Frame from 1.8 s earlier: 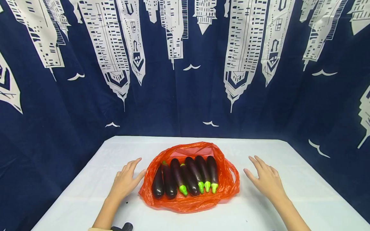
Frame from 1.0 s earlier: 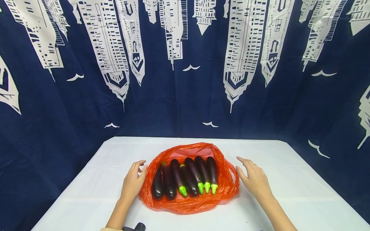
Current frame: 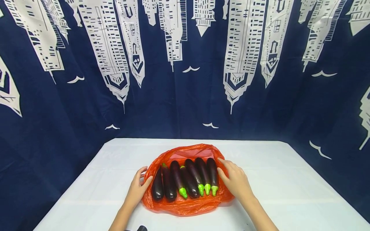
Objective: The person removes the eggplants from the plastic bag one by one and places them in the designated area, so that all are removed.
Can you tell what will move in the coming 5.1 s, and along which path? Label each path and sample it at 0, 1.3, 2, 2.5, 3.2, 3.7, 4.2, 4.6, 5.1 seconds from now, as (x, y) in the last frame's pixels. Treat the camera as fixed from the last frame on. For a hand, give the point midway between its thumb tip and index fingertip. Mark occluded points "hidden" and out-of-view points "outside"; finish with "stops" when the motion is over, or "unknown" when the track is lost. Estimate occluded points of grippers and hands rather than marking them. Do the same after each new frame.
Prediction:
right hand: (222, 164) (214, 176) (212, 180) (212, 181) (212, 181) (212, 181) (215, 183) (218, 179) (218, 180)

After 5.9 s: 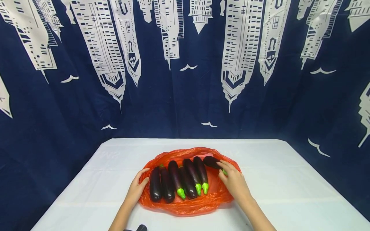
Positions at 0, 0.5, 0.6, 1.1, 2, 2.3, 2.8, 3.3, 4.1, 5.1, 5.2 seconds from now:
dark purple eggplant: (216, 165) (215, 161) (215, 160) (218, 154) (236, 152) (237, 159) (236, 165) (235, 167) stops
right hand: (222, 166) (224, 163) (224, 162) (230, 158) (246, 155) (247, 160) (245, 166) (244, 171) (247, 169) (246, 155) (243, 155)

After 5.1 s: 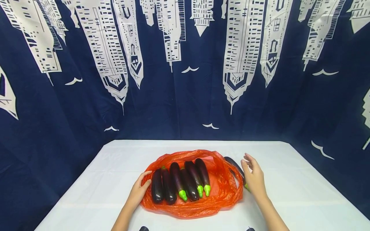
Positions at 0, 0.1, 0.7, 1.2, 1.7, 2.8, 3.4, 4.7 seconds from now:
right hand: (247, 157) (245, 156) (227, 158) (213, 166) (208, 175) (204, 182) (206, 184) (209, 184)

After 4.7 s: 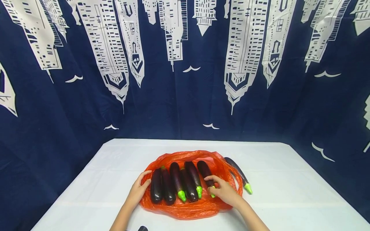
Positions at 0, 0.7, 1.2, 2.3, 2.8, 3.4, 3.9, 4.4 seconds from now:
dark purple eggplant: (207, 177) (210, 173) (216, 171) (243, 150) (240, 163) (247, 163) (243, 168) (243, 170)
right hand: (210, 184) (214, 181) (223, 180) (245, 159) (251, 167) (259, 167) (254, 173) (252, 175)

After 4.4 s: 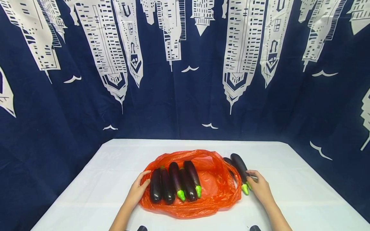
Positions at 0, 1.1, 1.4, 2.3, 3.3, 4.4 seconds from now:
right hand: (251, 174) (250, 163) (242, 162) (219, 165) (198, 183) (198, 186)

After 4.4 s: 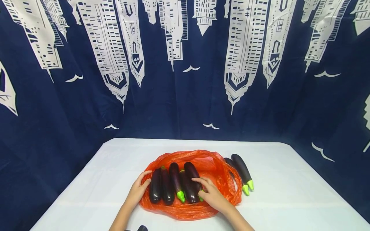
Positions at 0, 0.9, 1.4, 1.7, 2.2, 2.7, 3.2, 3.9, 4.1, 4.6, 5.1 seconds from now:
dark purple eggplant: (194, 179) (199, 175) (201, 175) (204, 170) (208, 162) (225, 148) (244, 151) (251, 163) (252, 167) stops
right hand: (199, 186) (202, 182) (206, 184) (210, 181) (221, 167) (236, 156) (253, 156) (260, 167) (261, 170) (261, 174) (261, 173)

